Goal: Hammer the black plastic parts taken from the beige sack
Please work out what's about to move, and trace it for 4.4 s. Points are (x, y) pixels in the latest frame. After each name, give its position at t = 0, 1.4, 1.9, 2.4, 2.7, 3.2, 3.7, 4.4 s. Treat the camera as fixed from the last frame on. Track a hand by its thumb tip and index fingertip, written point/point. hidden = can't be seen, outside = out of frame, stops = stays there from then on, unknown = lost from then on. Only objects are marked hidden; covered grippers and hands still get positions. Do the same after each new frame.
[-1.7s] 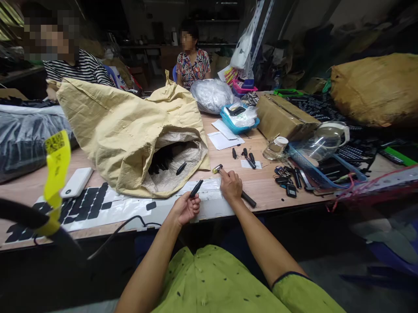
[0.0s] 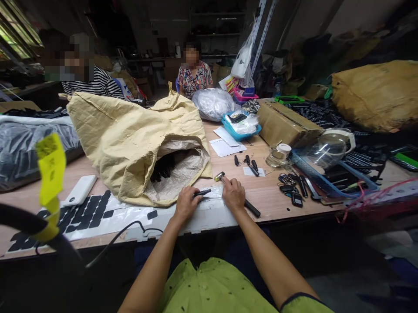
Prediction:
small hammer with black handle: (237, 194) (218, 205) (230, 193) (237, 189) stops
black plastic part: (202, 192) (204, 196) (205, 197) (203, 193) (216, 226) hidden hidden hidden
left hand: (198, 195)/(199, 193) (204, 198)/(205, 196) (203, 199)/(204, 197) (200, 196)/(202, 192) (210, 227)/(216, 223) (209, 251)/(211, 242) (221, 258)/(218, 256) (171, 173)/(166, 171)
right hand: (226, 185)/(222, 178) (216, 203)/(207, 194) (226, 188)/(219, 180) (227, 180)/(224, 175) stops

